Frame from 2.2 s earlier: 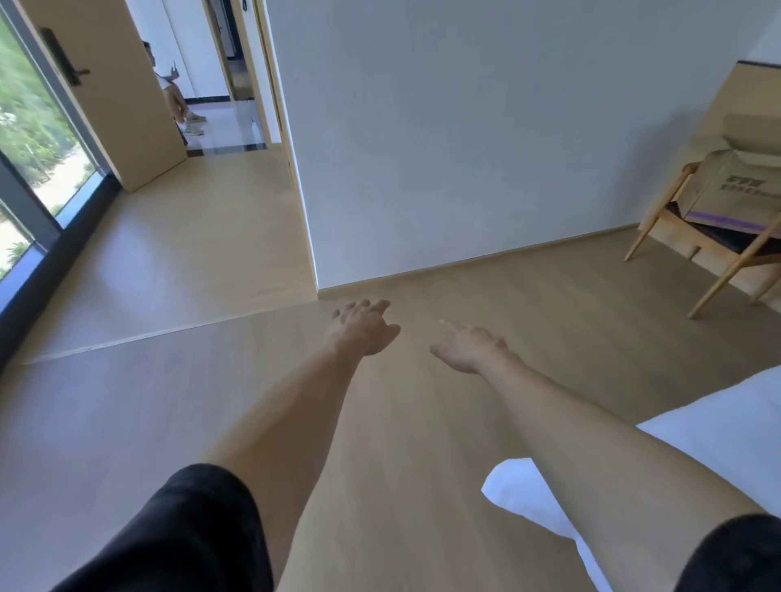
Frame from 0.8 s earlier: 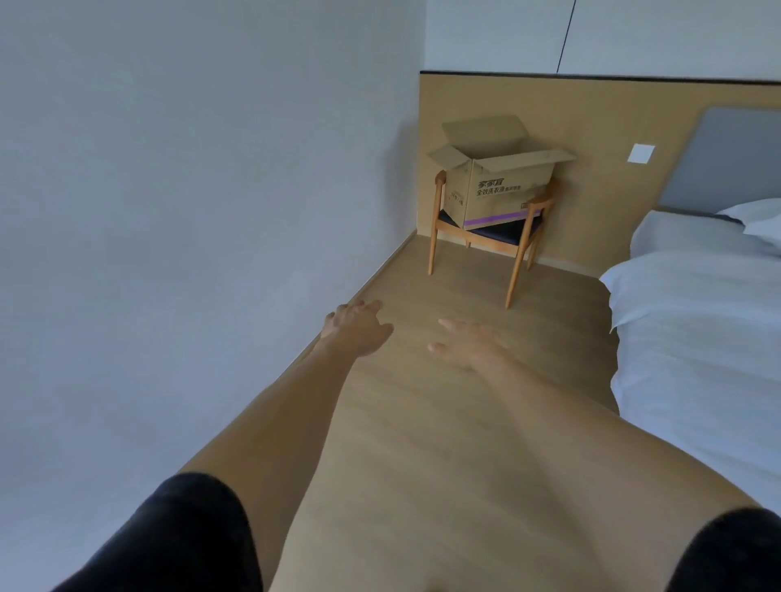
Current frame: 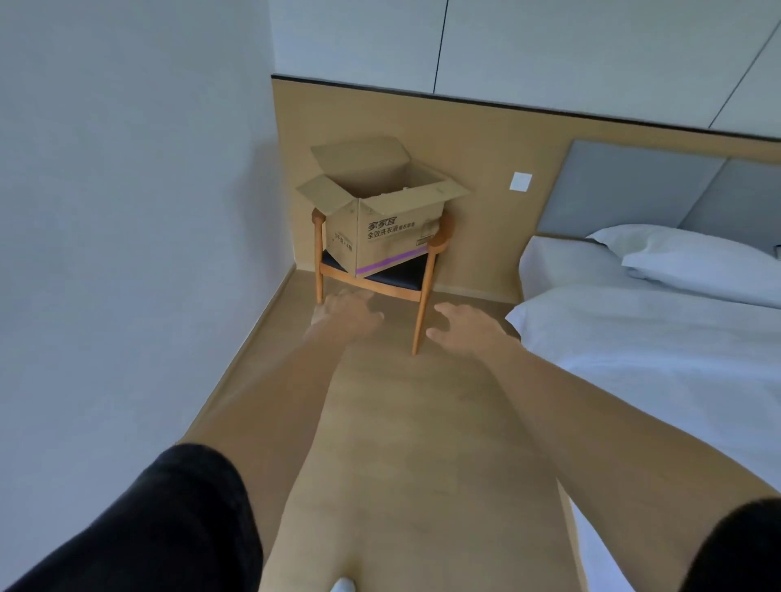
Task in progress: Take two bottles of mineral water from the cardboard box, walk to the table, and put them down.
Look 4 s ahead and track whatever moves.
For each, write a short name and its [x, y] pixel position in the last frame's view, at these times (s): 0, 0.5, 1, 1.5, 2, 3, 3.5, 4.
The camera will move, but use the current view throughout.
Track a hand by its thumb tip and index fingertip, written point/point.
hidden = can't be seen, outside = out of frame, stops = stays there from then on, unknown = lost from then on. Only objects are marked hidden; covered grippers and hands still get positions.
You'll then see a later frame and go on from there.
left hand: [376, 314]/[370, 300] [418, 234]/[414, 224] [430, 181]/[423, 175] [409, 162]/[402, 163] [391, 171]/[386, 175] [365, 190]/[359, 195] [386, 197]/[377, 200] [395, 224]/[389, 225]
right hand: [430, 329]/[439, 304] [445, 241]/[452, 235] [455, 180]/[456, 179] [428, 160]/[428, 155] [408, 171]/[406, 170] [396, 189]/[391, 190] [400, 199]/[391, 200] [408, 218]/[392, 222]

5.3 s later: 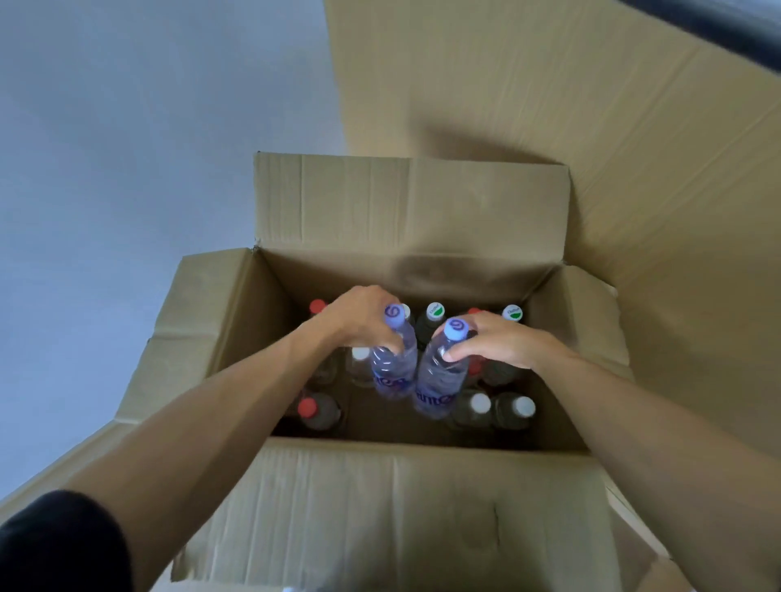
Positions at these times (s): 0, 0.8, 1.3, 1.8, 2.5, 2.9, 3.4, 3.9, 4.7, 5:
Ganten water bottle with blue cap: [394, 355] [397, 336] [400, 342] [437, 377] outside outside outside hidden hidden hidden
Ganten water bottle with blue cap: [442, 370] [458, 332] [464, 357] [512, 401] outside outside outside hidden hidden hidden
left hand: [402, 351]/[387, 335] [402, 266]/[409, 295] [438, 303]/[430, 316] [493, 368]/[484, 354] outside outside unknown
right hand: [444, 360]/[437, 348] [455, 263]/[437, 289] [457, 298]/[448, 317] [516, 362]/[497, 352] outside outside unknown

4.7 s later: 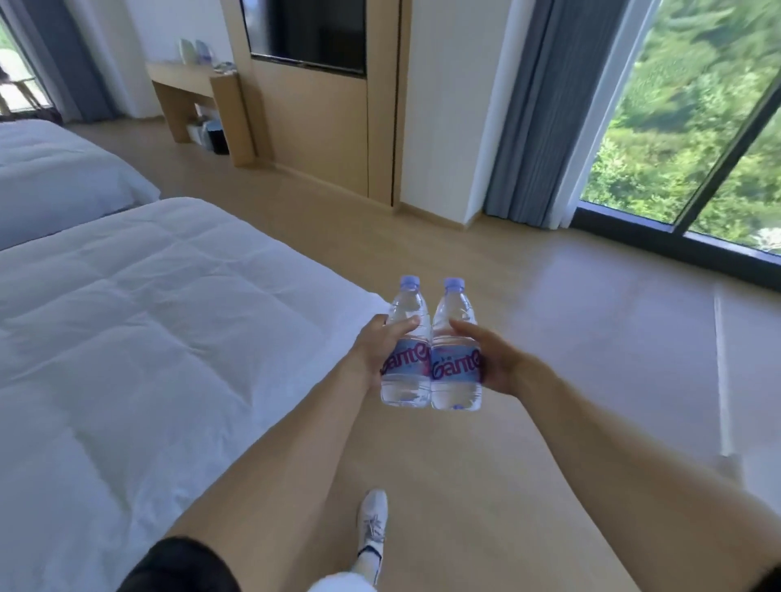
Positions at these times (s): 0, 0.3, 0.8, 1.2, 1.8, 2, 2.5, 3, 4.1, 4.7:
Ganten water bottle with blue cap: [406, 347] [440, 286] [463, 218] [468, 195] [449, 159] [430, 157] [381, 131] [344, 120] [269, 98] [236, 89]
Ganten water bottle with blue cap: [455, 349] [478, 291] [494, 225] [493, 197] [467, 164] [448, 153] [395, 129] [357, 117] [280, 94] [246, 87]
left hand: [419, 322]/[415, 327] [452, 258]/[444, 270] [476, 197]/[472, 209] [480, 179]/[471, 186] [449, 150]/[456, 149] [430, 142]/[432, 151] [384, 121]/[382, 126] [346, 109]/[341, 116] [269, 88]/[265, 96] [235, 80]/[231, 87]
right hand: [444, 324]/[429, 338] [471, 268]/[459, 286] [488, 207]/[479, 221] [490, 183]/[480, 197] [463, 152]/[456, 164] [444, 142]/[438, 154] [390, 119]/[386, 131] [352, 108]/[348, 120] [274, 85]/[272, 95] [241, 80]/[239, 89]

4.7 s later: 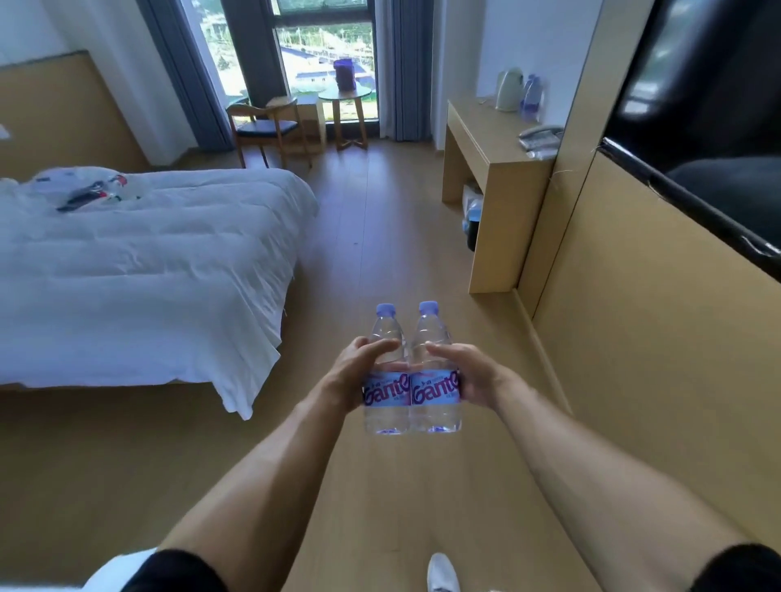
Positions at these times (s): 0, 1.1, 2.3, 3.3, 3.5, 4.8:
Ganten water bottle with blue cap: [387, 373] [368, 186] [393, 119] [439, 79] [455, 73] [512, 66]
Ganten water bottle with blue cap: [433, 371] [391, 185] [409, 119] [451, 92] [466, 85] [519, 80]
left hand: [403, 346]/[388, 347] [379, 178]/[374, 185] [400, 114]/[395, 120] [449, 89]/[448, 93] [466, 85]/[465, 89] [522, 100]/[531, 95]
right hand: [422, 351]/[418, 354] [387, 177]/[389, 189] [406, 114]/[406, 123] [453, 95]/[456, 104] [469, 89]/[473, 97] [522, 105]/[535, 100]

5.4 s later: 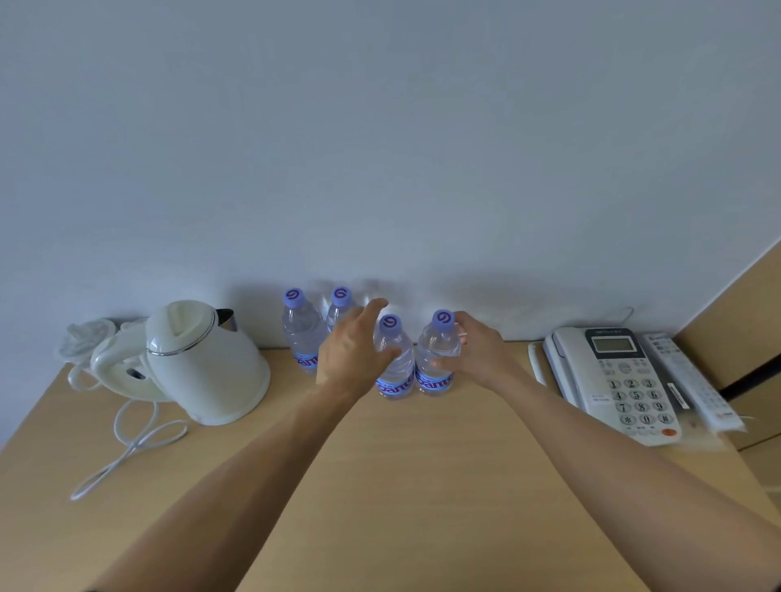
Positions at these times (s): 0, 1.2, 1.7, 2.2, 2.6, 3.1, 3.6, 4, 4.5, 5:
Ganten water bottle with blue cap: [393, 358] [389, 330] [388, 329] [388, 330] [388, 324] [388, 324] [388, 324] hidden hidden hidden
Ganten water bottle with blue cap: [437, 354] [429, 329] [430, 327] [430, 328] [431, 338] [431, 338] [431, 338] hidden hidden hidden
left hand: [397, 347]/[382, 303] [392, 310]/[383, 278] [389, 294]/[376, 280] [389, 292]/[377, 281] [400, 278]/[384, 262] [504, 269]/[494, 251] outside outside unknown
right hand: [429, 359]/[442, 325] [429, 331]/[439, 303] [426, 324]/[443, 301] [429, 328]/[441, 302] [436, 318]/[444, 293] [523, 291]/[534, 275] outside outside unknown

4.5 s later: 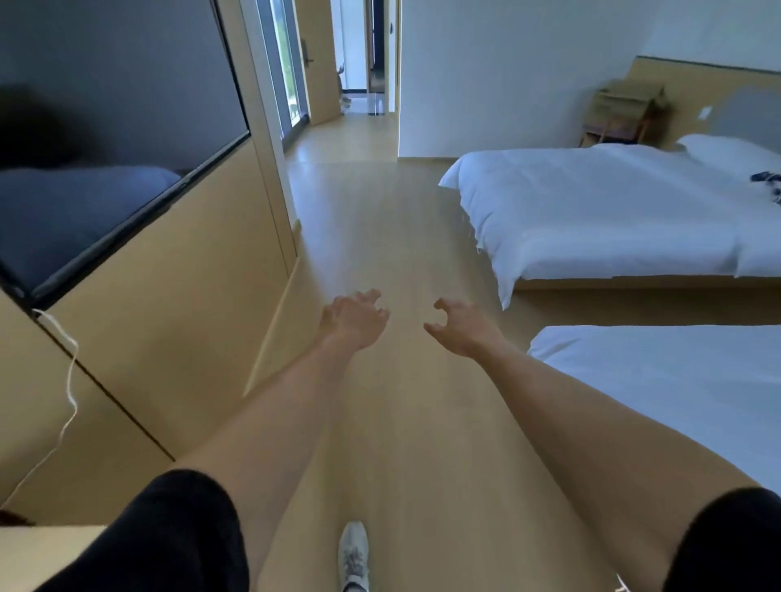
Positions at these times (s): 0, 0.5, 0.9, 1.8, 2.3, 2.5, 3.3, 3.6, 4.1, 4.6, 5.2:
left hand: [384, 306]/[376, 292] [393, 222]/[384, 217] [404, 195]/[397, 197] [401, 150]/[394, 151] [392, 127]/[388, 129] [393, 122]/[390, 124] [394, 107]/[391, 107] [396, 104]/[394, 104] [411, 91]/[412, 90] [424, 85]/[425, 84] [456, 85]/[459, 85]
right hand: [425, 323]/[436, 306] [435, 245]/[441, 238] [436, 211]/[445, 211] [424, 157]/[427, 155] [413, 133]/[418, 132] [412, 127]/[417, 127] [410, 110]/[413, 110] [411, 106]/[415, 106] [416, 94]/[422, 93] [428, 89]/[434, 88] [458, 87]/[464, 88]

